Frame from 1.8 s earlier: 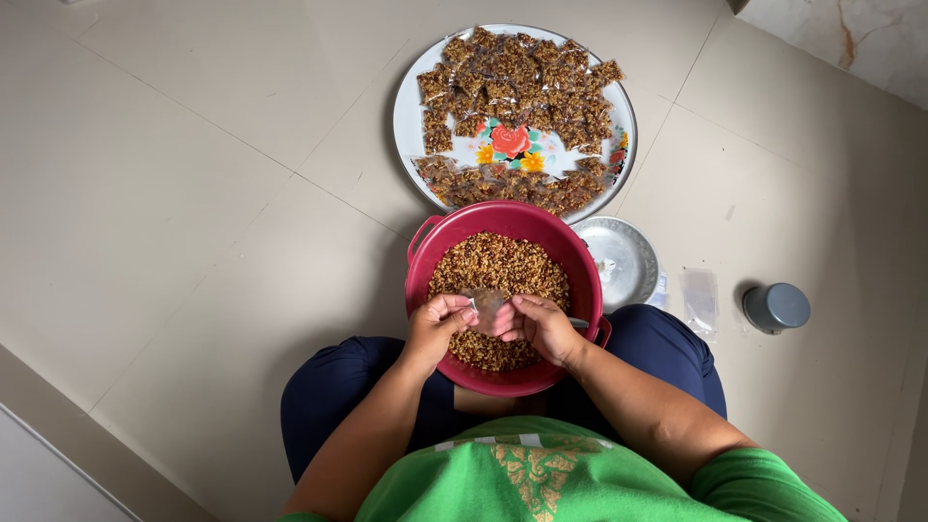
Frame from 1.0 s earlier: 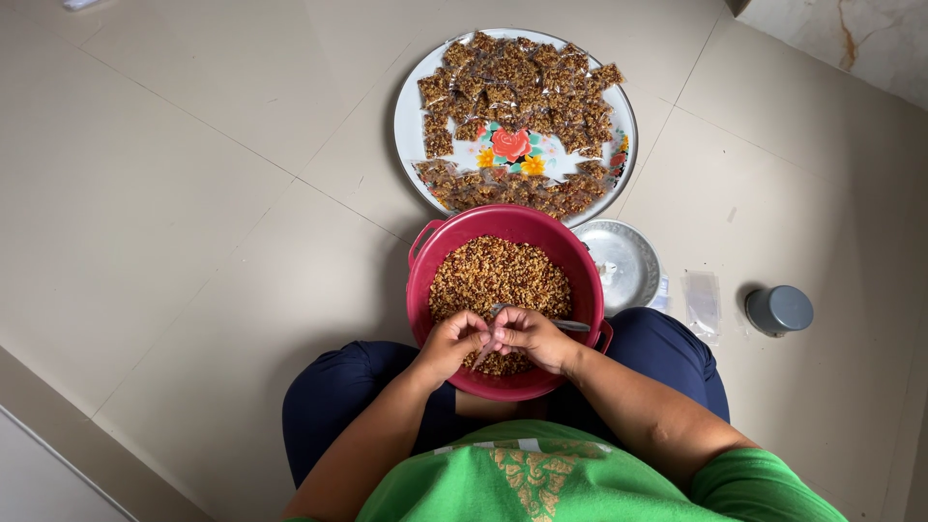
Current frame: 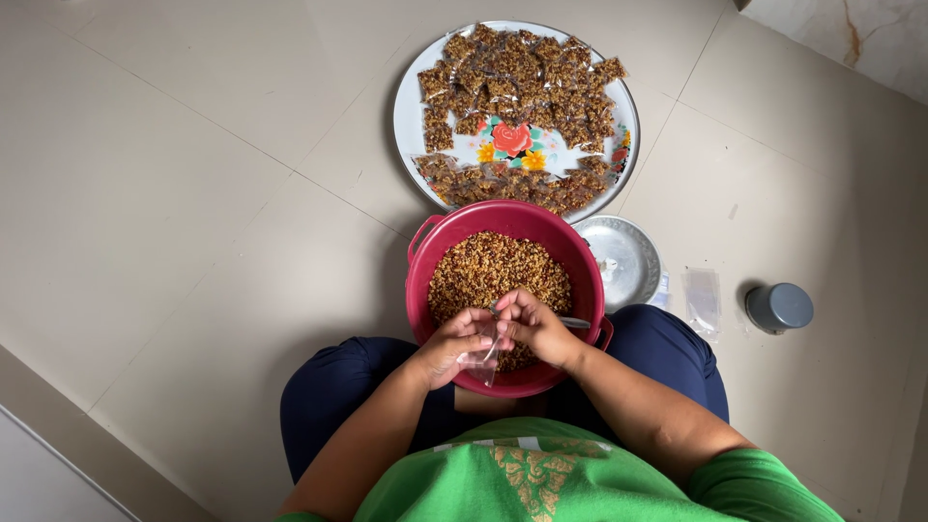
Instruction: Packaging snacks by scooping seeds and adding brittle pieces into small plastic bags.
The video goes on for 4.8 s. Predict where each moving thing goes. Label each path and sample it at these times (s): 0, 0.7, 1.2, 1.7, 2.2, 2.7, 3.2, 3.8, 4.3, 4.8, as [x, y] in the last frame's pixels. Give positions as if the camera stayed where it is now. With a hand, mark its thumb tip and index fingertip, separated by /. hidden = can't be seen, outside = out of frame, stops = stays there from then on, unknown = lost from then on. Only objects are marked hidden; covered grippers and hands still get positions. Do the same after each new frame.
small clear plastic bag: [483, 355] [482, 328] [478, 334] [476, 333] [473, 320] [466, 313] stops
metal spoon: [568, 322] [568, 322] [568, 322] [568, 322] [528, 313] [522, 297] [515, 297] [531, 289] [552, 284] [546, 301]
left hand: [495, 340]/[495, 317] [496, 349]/[492, 312] [494, 352]/[493, 317] [487, 345]/[487, 311] [489, 337]/[479, 305] [484, 326]/[470, 296] [481, 322]/[466, 293] [483, 326]/[467, 294] stops
right hand: [497, 326]/[495, 306] [500, 331]/[503, 316] [492, 350]/[488, 338] [491, 347]/[492, 341] [537, 332]/[547, 320] [537, 300]/[534, 287] [528, 278]/[521, 285] [559, 264]/[554, 267] [598, 262]/[597, 261] [579, 277]/[579, 275]

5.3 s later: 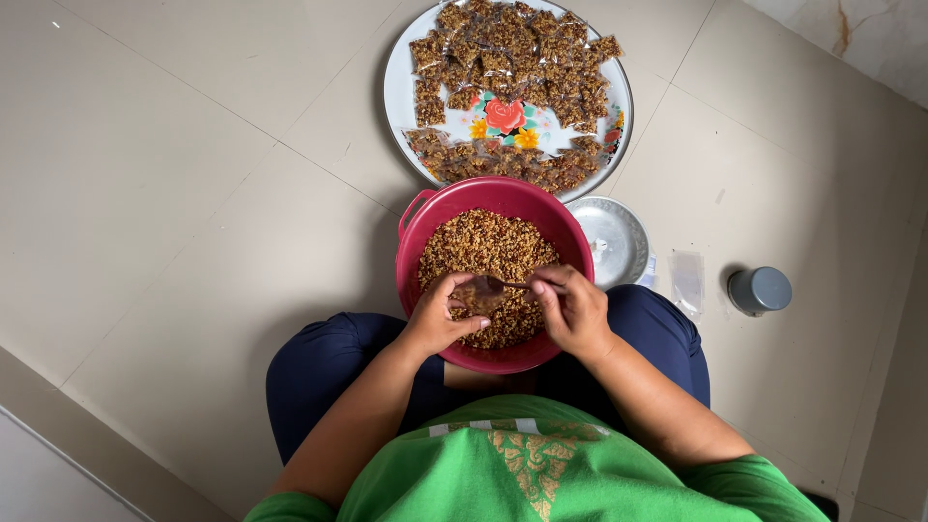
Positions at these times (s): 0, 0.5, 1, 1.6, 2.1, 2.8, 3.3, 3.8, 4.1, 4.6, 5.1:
small clear plastic bag: [470, 299] [468, 293] [461, 291] [465, 295] [475, 301] [476, 301] [467, 295] [458, 284] [461, 283] [459, 280] [471, 297]
metal spoon: [522, 286] [557, 239] [546, 264] [539, 264] [552, 255] [542, 261] [525, 266] [518, 269] [517, 280] [516, 283] [559, 247]
left hand: [487, 322]/[472, 279] [474, 308]/[473, 284] [467, 305]/[466, 279] [472, 312]/[465, 273] [479, 324]/[476, 283] [479, 325]/[473, 288] [474, 311]/[473, 287] [467, 298]/[464, 280] [468, 296]/[465, 277] [461, 292]/[454, 267] [477, 318]/[475, 281]
right hand: [538, 284]/[536, 273] [596, 234]/[592, 235] [568, 239]/[566, 246] [571, 236]/[569, 241] [593, 226]/[594, 227] [573, 242]/[575, 240] [574, 267]/[566, 265] [550, 242]/[548, 247] [536, 252]/[535, 261] [529, 257]/[529, 264] [601, 222]/[598, 226]

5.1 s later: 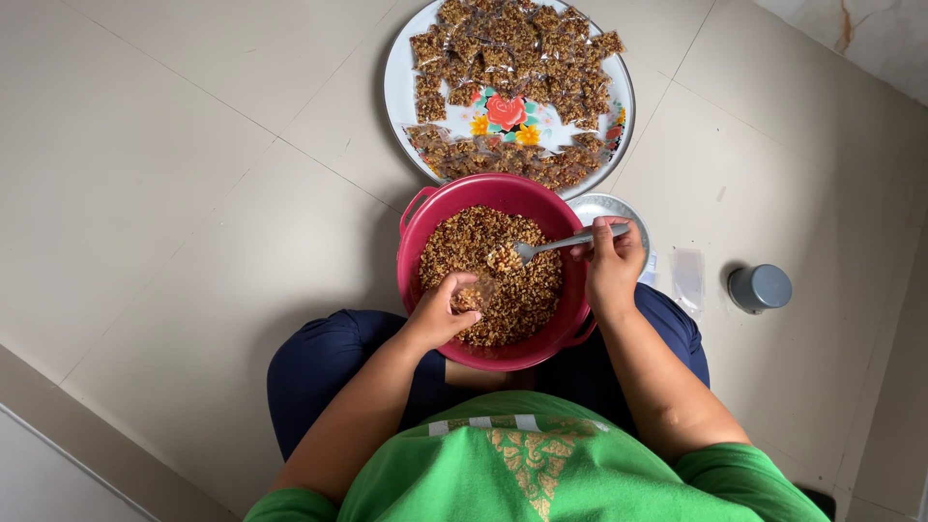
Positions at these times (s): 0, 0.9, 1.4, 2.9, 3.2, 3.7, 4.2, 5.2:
small clear plastic bag: [471, 294] [467, 294] [457, 285] [485, 314] [484, 301] [534, 230] [574, 138] [562, 152]
metal spoon: [560, 244] [517, 268] [537, 266] hidden hidden [527, 310] stops
left hand: [478, 316]/[476, 278] [476, 313]/[471, 284] [473, 285]/[475, 273] [485, 303]/[487, 299] [493, 310]/[488, 293] [484, 299]/[489, 287] [491, 295]/[492, 290] [491, 295]/[492, 291]
right hand: [602, 219]/[600, 223] [551, 257]/[549, 258] [551, 279]/[551, 274] [488, 302]/[497, 305] [496, 296]/[501, 297] [553, 224]/[551, 223] [589, 128]/[584, 117] [568, 144]/[560, 135]

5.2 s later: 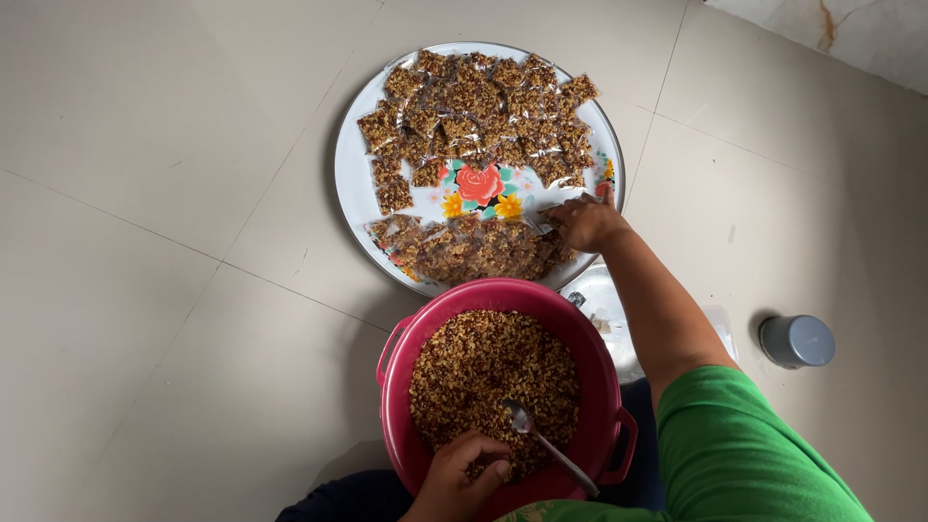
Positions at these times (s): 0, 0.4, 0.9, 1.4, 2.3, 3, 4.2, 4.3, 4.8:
small clear plastic bag: hidden hidden [711, 334] [710, 362] [720, 335] [492, 436] [515, 490] [503, 491] [495, 501]
left hand: [507, 464]/[507, 454] [503, 464]/[506, 457] [501, 454]/[501, 451] [490, 448]/[492, 443] [488, 456]/[488, 444] [473, 439]/[469, 425] [496, 453]/[494, 445] [502, 457]/[501, 451] [490, 457]/[492, 466]
right hand: [560, 226]/[548, 212] [682, 313]/[667, 295] [704, 378]/[703, 346] [737, 363]/[730, 352] [738, 346]/[744, 344] [515, 434]/[516, 427] [501, 454]/[490, 439] [499, 451]/[494, 439] [512, 460]/[503, 466]

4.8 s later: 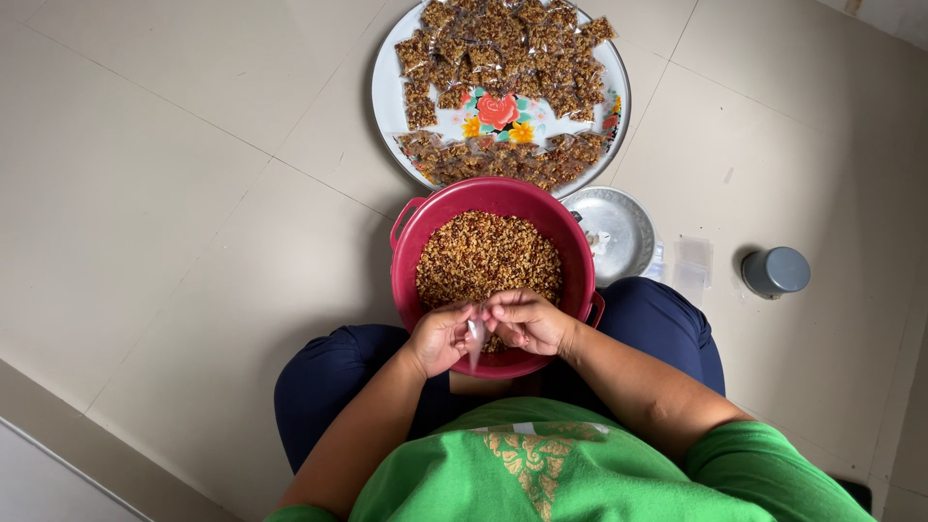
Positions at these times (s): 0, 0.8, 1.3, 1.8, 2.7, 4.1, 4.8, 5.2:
metal spoon: [527, 320] [527, 320] [527, 320] [527, 320] [508, 278] [545, 263] [521, 281] [539, 247]
small clear plastic bag: [476, 338] [484, 340] [475, 319] [469, 307] [453, 291] [459, 299] [464, 301] [455, 295]
left hand: [475, 305]/[476, 314] [483, 315]/[497, 312] [494, 343]/[489, 303] [479, 323]/[476, 288] [469, 305]/[456, 274] [472, 317]/[459, 281] [474, 319]/[462, 281] [469, 310]/[453, 273]
right hand: [493, 309]/[485, 314] [491, 319]/[484, 312] [490, 332]/[489, 324] [515, 284]/[520, 274] [516, 261]/[517, 264] [578, 238]/[570, 240] [544, 270]/[542, 265] [574, 236]/[568, 238]

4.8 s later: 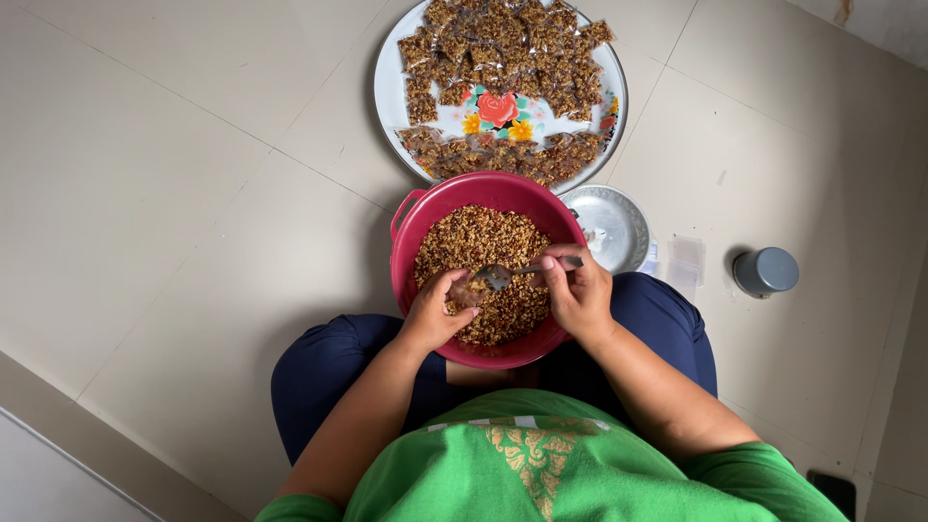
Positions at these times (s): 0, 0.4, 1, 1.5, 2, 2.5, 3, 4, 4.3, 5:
metal spoon: [525, 270] [541, 239] [519, 265] [523, 265] [548, 247] [537, 257] [527, 262] [512, 261] [505, 277] [546, 241]
small clear plastic bag: [465, 291] [457, 285] [453, 287] [455, 287] [461, 291] [463, 294] [465, 292] [449, 280] [449, 280] [458, 284]
left hand: [475, 310]/[464, 272] [470, 300]/[455, 264] [470, 300]/[456, 263] [470, 302]/[455, 264] [472, 307]/[459, 268] [474, 308]/[459, 268] [474, 310]/[460, 271] [467, 294]/[448, 260] [467, 298]/[449, 258] [470, 303]/[455, 261]
right hand: [548, 259]/[546, 254] [576, 228]/[570, 230] [541, 242]/[536, 249] [551, 240]/[545, 247] [591, 224]/[580, 230] [569, 237]/[560, 240] [553, 250]/[543, 250] [540, 241]/[531, 247] [527, 251]/[517, 259] [587, 221]/[570, 226]

